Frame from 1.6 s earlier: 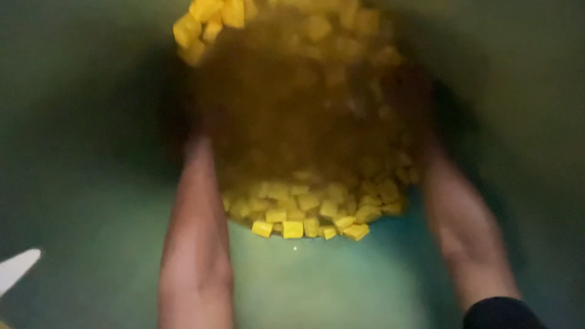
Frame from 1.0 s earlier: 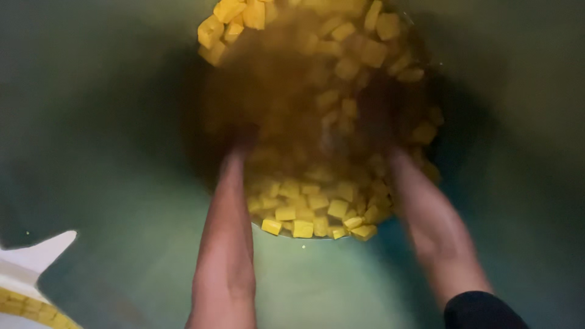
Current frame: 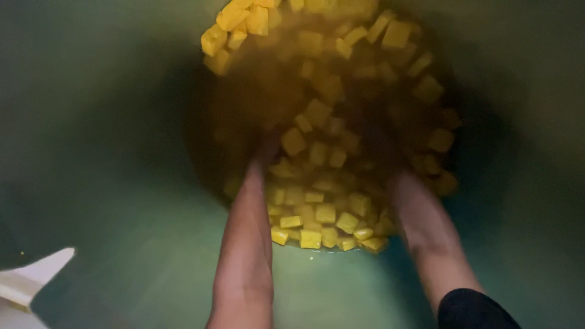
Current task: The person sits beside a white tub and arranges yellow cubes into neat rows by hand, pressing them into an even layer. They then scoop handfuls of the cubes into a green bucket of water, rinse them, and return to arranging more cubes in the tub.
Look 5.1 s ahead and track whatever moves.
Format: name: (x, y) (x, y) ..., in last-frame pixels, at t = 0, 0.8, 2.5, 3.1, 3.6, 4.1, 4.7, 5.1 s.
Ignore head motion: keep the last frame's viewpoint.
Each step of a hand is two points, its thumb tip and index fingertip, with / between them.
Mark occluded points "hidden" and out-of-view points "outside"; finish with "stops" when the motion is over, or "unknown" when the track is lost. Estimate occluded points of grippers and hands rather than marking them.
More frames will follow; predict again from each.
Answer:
handful of yellow cubes: (318, 137) (323, 148) hidden outside outside stops
left hand: (291, 113)/(275, 123) (293, 115)/(284, 130) outside outside/(171, 313) (52, 299)/(62, 282) (250, 89)/(234, 87) (268, 145)/(259, 148) (274, 139)/(267, 142)

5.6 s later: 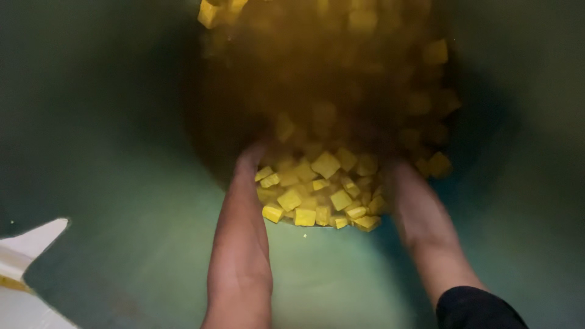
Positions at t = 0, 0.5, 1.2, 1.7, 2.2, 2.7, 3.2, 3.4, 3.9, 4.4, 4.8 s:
handful of yellow cubes: hidden (321, 165) (315, 167) (312, 158) (269, 75) (13, 314) (194, 322) (192, 321) hidden hidden hidden
left hand: (282, 118)/(277, 122) (285, 123)/(288, 130) (291, 123)/(293, 131) (292, 106)/(283, 114) (206, 14)/(261, 33) outside outside/(187, 319) outside (116, 152)/(125, 118) (230, 35)/(215, 45) (237, 56)/(232, 64)
right hand: (364, 79)/(352, 82) (363, 78)/(348, 81) (360, 80)/(341, 84) (347, 77)/(324, 85) outside/(241, 27) outside outside/(174, 320) outside outside (347, 50)/(343, 50) (358, 66)/(353, 65)

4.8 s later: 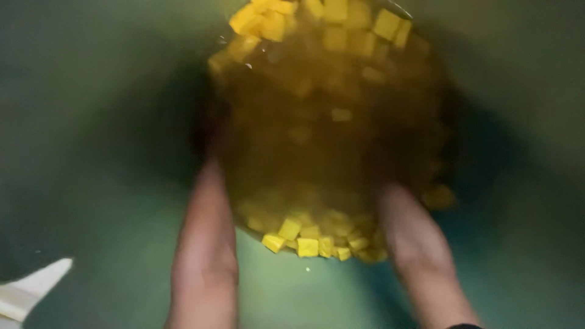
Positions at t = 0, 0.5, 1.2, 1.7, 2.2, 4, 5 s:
handful of yellow cubes: hidden hidden hidden (305, 137) (302, 148) outside hidden
left hand: (245, 90)/(240, 96) (251, 92)/(245, 97) (270, 109)/(265, 114) (281, 111)/(276, 116) (285, 115)/(281, 121) outside outside/(10, 295)
right hand: (363, 100)/(357, 98) (364, 87)/(358, 86) (347, 84)/(338, 83) (339, 83)/(329, 83) (336, 91)/(324, 90) outside (274, 38)/(266, 27)

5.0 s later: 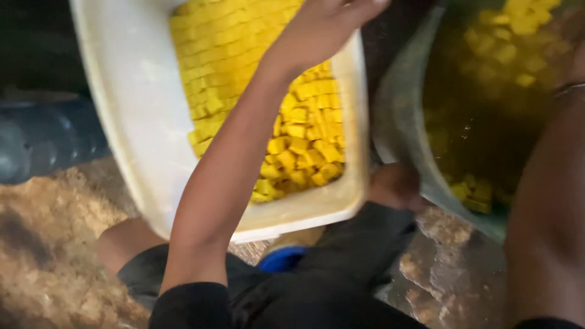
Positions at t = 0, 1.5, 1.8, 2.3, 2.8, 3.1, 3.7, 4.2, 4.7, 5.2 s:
handful of yellow cubes: hidden hidden hidden (422, 130) (430, 133) (428, 137) (442, 128) (521, 59) (267, 96) (235, 169)
left hand: (374, 13)/(372, 6) (428, 80)/(414, 79) (425, 92)/(411, 92) (438, 102)/(422, 107) (452, 104)/(431, 112) (454, 103)/(433, 111) (490, 89)/(461, 102) outside/(571, 35) (248, 50)/(281, 67) (212, 146)/(230, 149)
right hand: (575, 15)/(567, 9) (459, 91)/(453, 87) (457, 91)/(451, 86) (471, 122)/(466, 116) (477, 116)/(470, 109) (471, 117)/(465, 110) (455, 111)/(442, 106) (543, 43)/(523, 34) (271, 110)/(265, 102) (234, 158)/(232, 155)

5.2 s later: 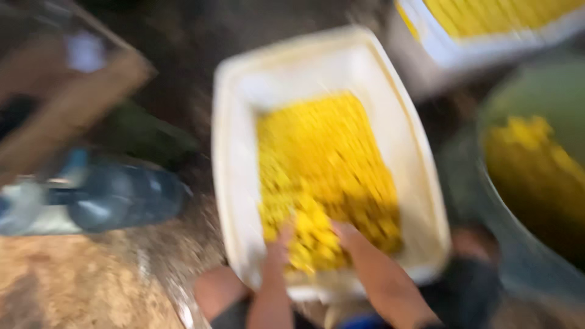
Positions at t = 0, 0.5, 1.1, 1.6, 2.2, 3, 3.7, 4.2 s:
left hand: (298, 212)/(305, 219) (371, 202)/(368, 205) (480, 123)/(473, 127) (489, 129)/(478, 133) (461, 159)/(460, 163) (470, 167)/(468, 171) (485, 169)/(482, 174) (486, 172)/(482, 177)
right hand: (314, 225)/(308, 223) (394, 162)/(383, 158) unknown

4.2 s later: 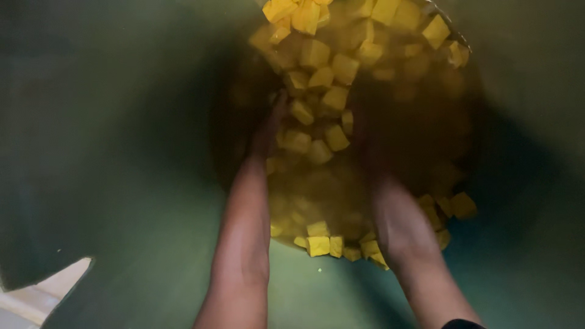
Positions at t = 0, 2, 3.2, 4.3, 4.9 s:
handful of yellow cubes: (316, 119) outside hidden hidden hidden
small stack of yellow cubes: hidden hidden (208, 305) outside (137, 308)
left hand: (290, 93)/(294, 96) outside unknown

